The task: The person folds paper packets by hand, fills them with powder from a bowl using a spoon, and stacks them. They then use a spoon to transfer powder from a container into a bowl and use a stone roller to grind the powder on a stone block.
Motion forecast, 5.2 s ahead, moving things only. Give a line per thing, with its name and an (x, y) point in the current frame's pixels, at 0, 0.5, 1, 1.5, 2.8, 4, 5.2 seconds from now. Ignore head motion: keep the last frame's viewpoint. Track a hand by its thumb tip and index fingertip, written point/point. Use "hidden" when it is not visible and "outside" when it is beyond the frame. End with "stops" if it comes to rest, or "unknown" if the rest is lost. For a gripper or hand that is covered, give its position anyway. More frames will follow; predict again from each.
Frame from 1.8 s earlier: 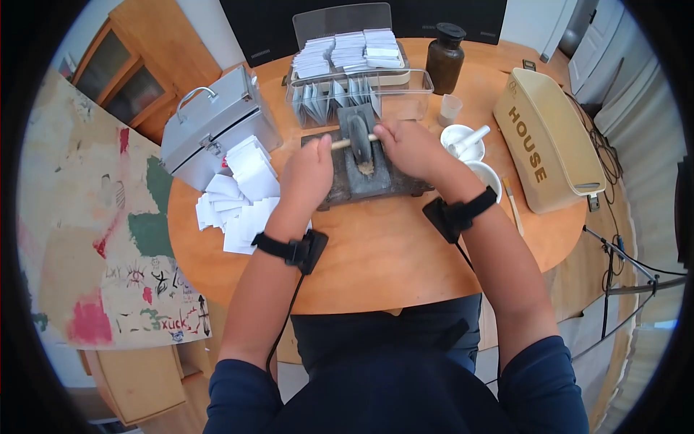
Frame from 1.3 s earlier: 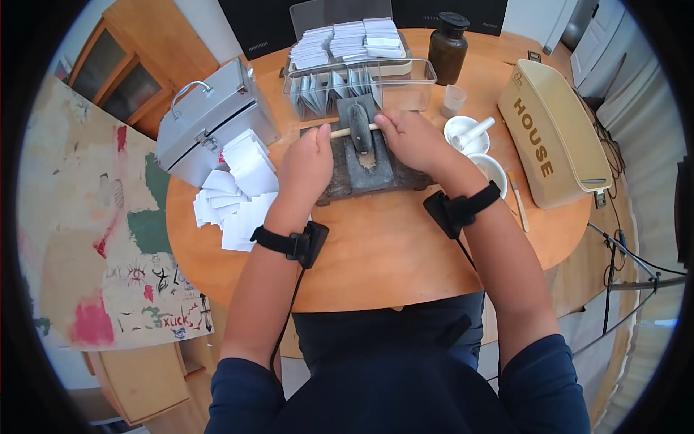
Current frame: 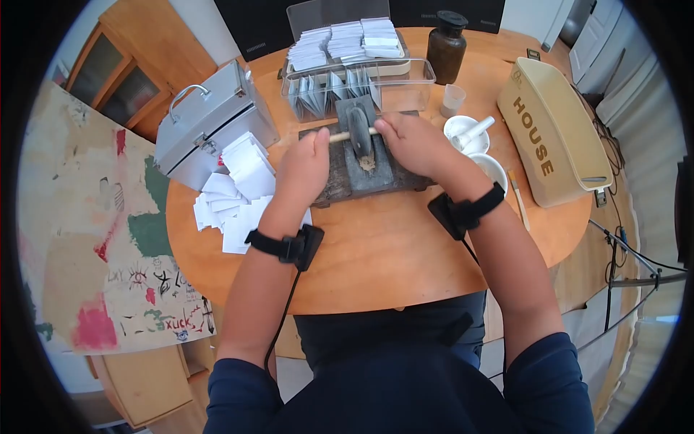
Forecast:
stone roller wheel with wooden axle: (359, 132) (359, 132) (360, 140) (357, 129) (359, 132) (353, 102) (365, 147)
right hand: (378, 122)/(384, 131) (378, 124)/(384, 134) (381, 127)/(384, 135) (377, 120)/(382, 130) (378, 122)/(382, 133) (368, 91)/(382, 103) (383, 139)/(393, 145)

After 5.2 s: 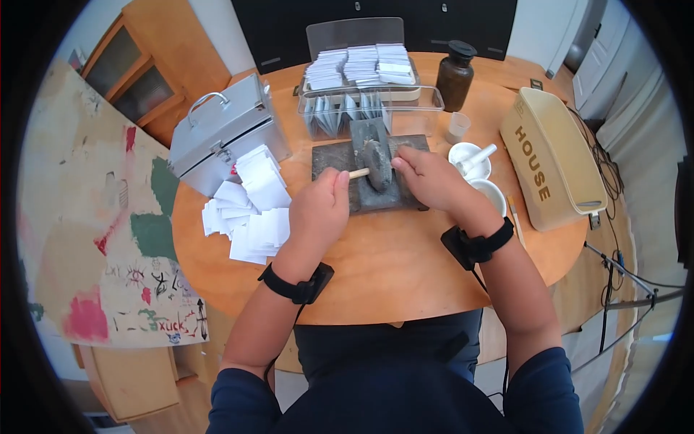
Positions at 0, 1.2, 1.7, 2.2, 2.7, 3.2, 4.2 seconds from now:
stone roller wheel with wooden axle: (376, 168) (372, 152) (373, 158) (370, 151) (373, 161) (371, 153) (371, 153)
left hand: (345, 173)/(337, 188) (342, 149)/(333, 168) (341, 152)/(335, 170) (338, 146)/(334, 169) (339, 152)/(336, 180) (340, 146)/(338, 174) (339, 144)/(340, 173)
right hand: (394, 162)/(401, 168) (389, 145)/(393, 154) (391, 150)/(396, 161) (386, 143)/(393, 153) (392, 151)/(398, 163) (390, 145)/(394, 158) (392, 145)/(397, 157)

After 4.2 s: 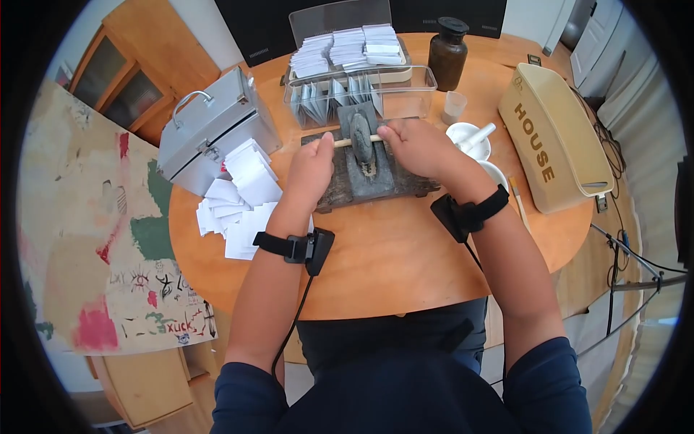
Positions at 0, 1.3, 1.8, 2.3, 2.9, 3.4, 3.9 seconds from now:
left hand: (327, 132)/(331, 162) (330, 131)/(331, 160) (333, 139)/(334, 169) (332, 131)/(334, 161) (336, 144)/(335, 167) (333, 139)/(333, 166) (332, 147)/(337, 176)

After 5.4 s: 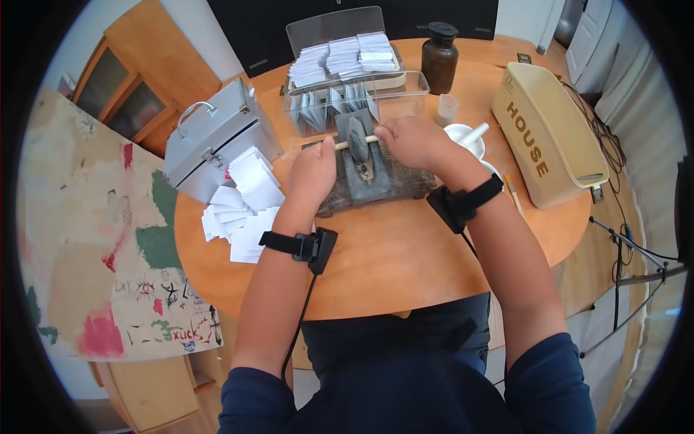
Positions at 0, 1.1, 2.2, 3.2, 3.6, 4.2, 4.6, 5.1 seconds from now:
stone roller wheel with wooden axle: (357, 141) (362, 154) (358, 142) (357, 141) (360, 147) (356, 146) (355, 141) (358, 153)

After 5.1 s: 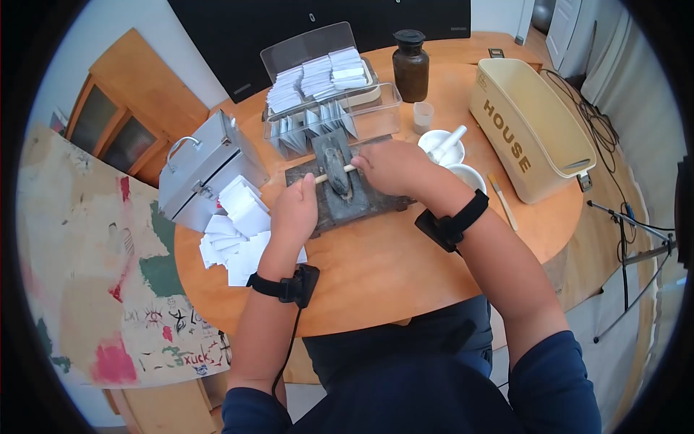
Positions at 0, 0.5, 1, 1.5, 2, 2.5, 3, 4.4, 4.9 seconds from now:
stone roller wheel with wooden axle: (336, 173) (334, 162) (338, 171) (335, 162) (338, 175) (328, 142) (340, 165) (335, 159) (340, 171)
left hand: (308, 175)/(310, 193) (307, 164)/(311, 184) (308, 168)/(311, 189) (307, 162)/(310, 183) (308, 176)/(313, 196) (296, 139)/(305, 159) (308, 166)/(309, 188) (309, 167)/(309, 179) (310, 171)/(311, 185)
right hand: (356, 155)/(368, 163) (352, 147)/(368, 159) (354, 158)/(371, 166) (351, 151)/(369, 159) (354, 163)/(372, 170) (343, 130)/(359, 140) (353, 155)/(370, 163) (350, 146)/(367, 154) (354, 156)/(373, 163)

